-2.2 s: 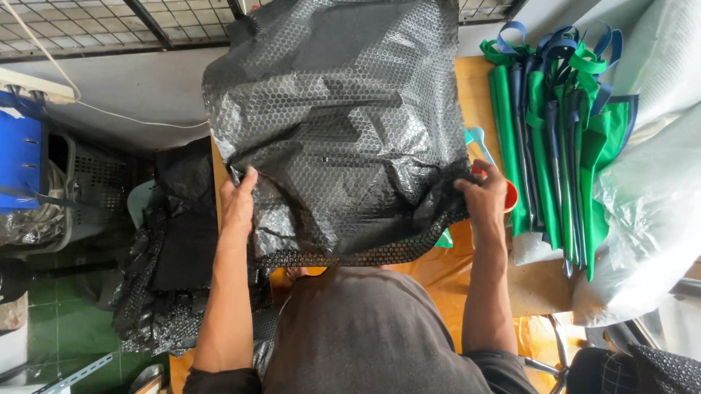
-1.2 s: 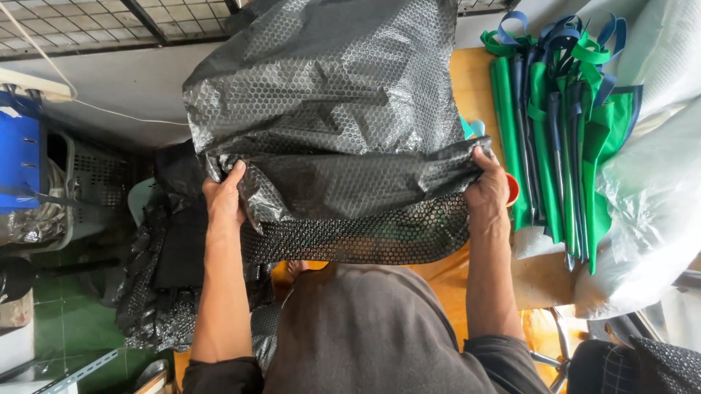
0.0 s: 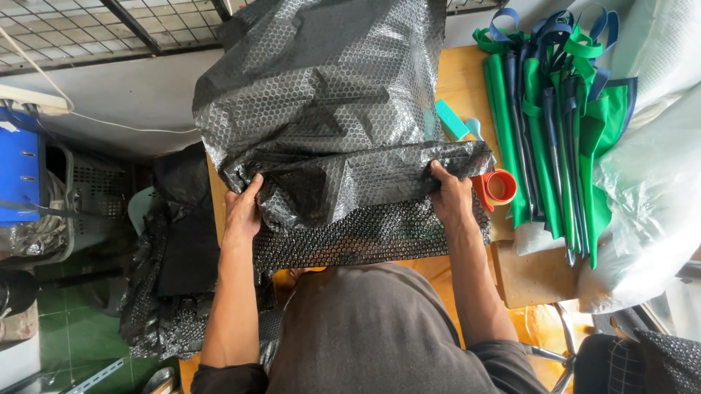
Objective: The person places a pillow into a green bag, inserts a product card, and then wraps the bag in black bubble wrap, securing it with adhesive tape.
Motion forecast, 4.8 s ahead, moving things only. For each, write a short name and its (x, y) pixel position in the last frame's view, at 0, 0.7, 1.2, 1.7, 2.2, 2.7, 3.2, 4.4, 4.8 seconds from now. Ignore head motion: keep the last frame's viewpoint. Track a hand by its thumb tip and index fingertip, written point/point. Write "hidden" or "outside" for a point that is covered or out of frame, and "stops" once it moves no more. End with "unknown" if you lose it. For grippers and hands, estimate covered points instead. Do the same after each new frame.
black bubble wrap sheet: (332, 137) (336, 132) (334, 120) (339, 103) (350, 106) (341, 116) (341, 124) (341, 114) (334, 105)
left hand: (266, 174)/(259, 177) (280, 178)/(267, 183) (286, 141)/(259, 142) (308, 150)/(274, 109) (320, 161)/(299, 142) (256, 199)/(233, 199) (283, 212)/(275, 217) (341, 194)/(322, 185) (340, 192)/(320, 155)
right hand: (430, 158)/(443, 163) (415, 159)/(425, 160) (414, 140)/(427, 141) (391, 89)/(406, 83) (401, 149)/(435, 128) (406, 183)/(423, 173) (407, 176)/(422, 168) (356, 188)/(363, 170) (325, 66)/(330, 16)

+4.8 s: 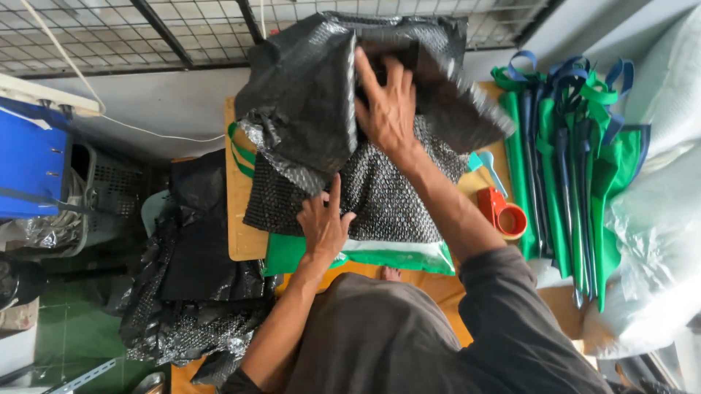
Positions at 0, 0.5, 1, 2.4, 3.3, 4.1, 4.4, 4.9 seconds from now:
black bubble wrap sheet: (356, 131) (349, 113) (360, 113) (354, 110) (353, 110) (357, 115) (359, 117) (364, 129)
left hand: (353, 214)/(337, 177) (354, 216)/(337, 168) (369, 224)/(343, 175) (372, 231)/(337, 162) stops
right hand: (351, 96)/(361, 52) (351, 38)/(372, 15) (365, 145)/(396, 116) (460, 112)/(459, 111) (470, 112)/(474, 107) (473, 112)/(476, 100) (470, 104)/(486, 98) (390, 184)/(409, 154)

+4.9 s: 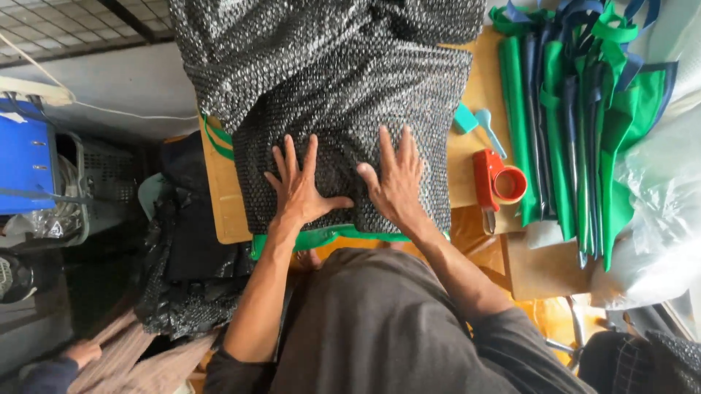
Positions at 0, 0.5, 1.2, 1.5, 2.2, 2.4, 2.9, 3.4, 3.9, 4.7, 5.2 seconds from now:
black bubble wrap sheet: (334, 101) (330, 116) (327, 114) (331, 110) (331, 111) (331, 111) (326, 112) (325, 107) (326, 103) (335, 107) (336, 91)
left hand: (356, 207)/(311, 136) (251, 171)/(230, 169) (256, 200)/(240, 192) (242, 201)/(237, 202) (246, 201)/(240, 204) (257, 207)/(246, 211) (251, 198)/(249, 210) (251, 201)/(245, 197) (287, 171)/(257, 144) (353, 152)/(335, 107) (349, 134)/(333, 90)
right hand: (366, 160)/(388, 125) (364, 154)/(388, 117) (360, 158)/(386, 120) (360, 160)/(390, 121) (440, 169)/(442, 171) (441, 172)/(444, 169) (436, 167)/(445, 181) (445, 158)/(444, 172) (440, 151)/(439, 164) (397, 164)/(407, 142) (346, 156)/(355, 122)

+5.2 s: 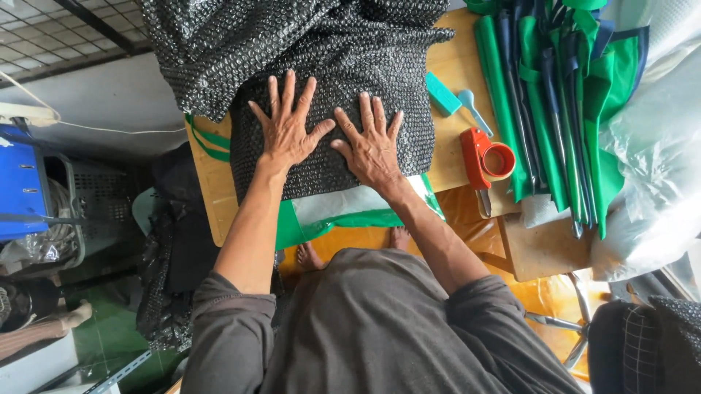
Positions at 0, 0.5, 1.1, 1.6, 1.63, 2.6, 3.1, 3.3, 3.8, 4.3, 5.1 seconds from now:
red tape dispenser: (485, 159) (485, 159) (485, 159) (485, 159) (485, 159) (485, 159) (485, 159) (485, 159) (486, 150) (469, 172) (378, 224)
left hand: (333, 121)/(313, 79) (284, 60)/(274, 47) (333, 108)/(328, 78) (324, 124)/(306, 89) (318, 124)/(297, 91) (230, 180)/(197, 179) (342, 165)/(325, 131) (342, 165)/(326, 131) (345, 166)/(326, 131) (345, 167)/(323, 131) (360, 182)/(351, 168)
right hand: (332, 143)/(338, 109) (331, 143)/(336, 109) (328, 144)/(333, 109) (324, 156)/(336, 111) (324, 157)/(337, 110) (324, 159)/(338, 111) (423, 112)/(434, 108) (421, 126)/(416, 131) (460, 153)/(489, 150) (465, 178)/(466, 181) (377, 236)/(383, 237)

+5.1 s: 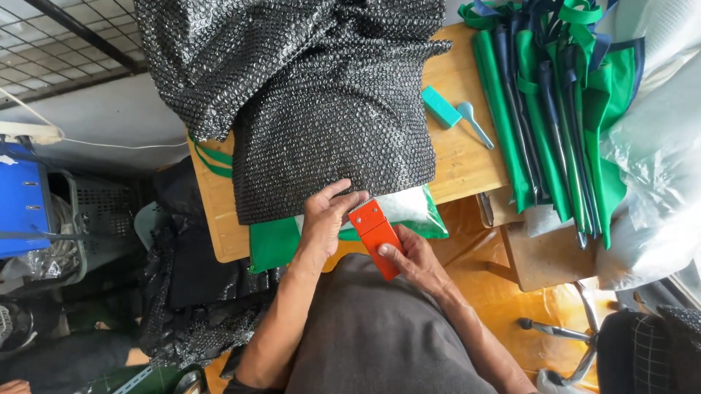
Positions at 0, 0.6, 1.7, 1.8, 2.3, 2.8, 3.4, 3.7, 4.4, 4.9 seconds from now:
red tape dispenser: (377, 238) (373, 247) (373, 235) (378, 238) (465, 174) (474, 160) (480, 171) stops
piece of clear adhesive tape: hidden hidden hidden hidden (364, 196) (359, 207) (358, 220) (358, 228) (344, 174) (353, 161)
left hand: (358, 195)/(349, 181) (344, 197)/(334, 185) (357, 206)/(347, 182) (366, 214)/(360, 190) (343, 198)/(346, 165) (290, 203)/(341, 179) (292, 221)/(331, 189) (341, 250)/(327, 191) (308, 202)/(307, 185) (303, 204)/(304, 183)
right hand: (377, 249)/(383, 250) (369, 279)/(389, 261) (364, 266)/(383, 253) (363, 262)/(381, 250) (434, 191)/(466, 181) (450, 170)/(475, 162) (359, 212)/(362, 207) (365, 221)/(368, 223) (357, 176)/(360, 168) (366, 161)/(367, 157)

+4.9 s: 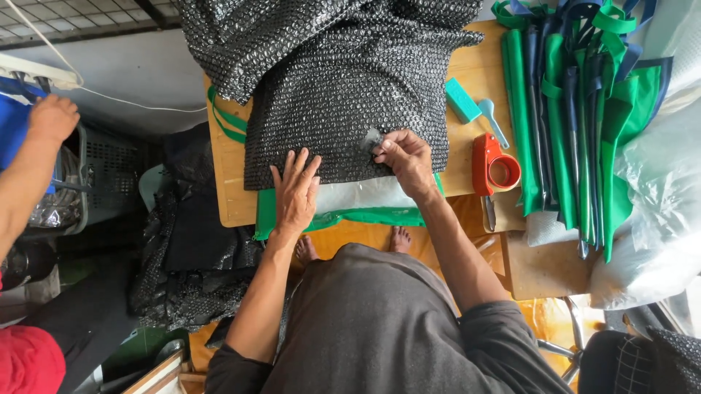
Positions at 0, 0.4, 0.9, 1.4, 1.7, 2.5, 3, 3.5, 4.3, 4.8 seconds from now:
piece of clear adhesive tape: (371, 141) (390, 139) (389, 137) (403, 135) (354, 170) (372, 174) (411, 145) (415, 145) (341, 182) hidden
left hand: (316, 178)/(320, 157) (316, 180)/(319, 158) (317, 181)/(319, 159) (317, 181)/(319, 158) (318, 183)/(319, 158) (322, 171)/(314, 147) (360, 170)/(361, 143) (356, 165)/(361, 143) (342, 168)/(352, 146) (271, 146)/(248, 133)
right hand: (385, 143)/(386, 139) (407, 138)/(402, 138) (405, 138)/(401, 137) (415, 135)/(413, 137) (364, 171)/(368, 166) (383, 173)/(387, 171) (429, 138)/(423, 143) (432, 140)/(428, 146) (353, 184)/(356, 179) (453, 149)/(481, 142)

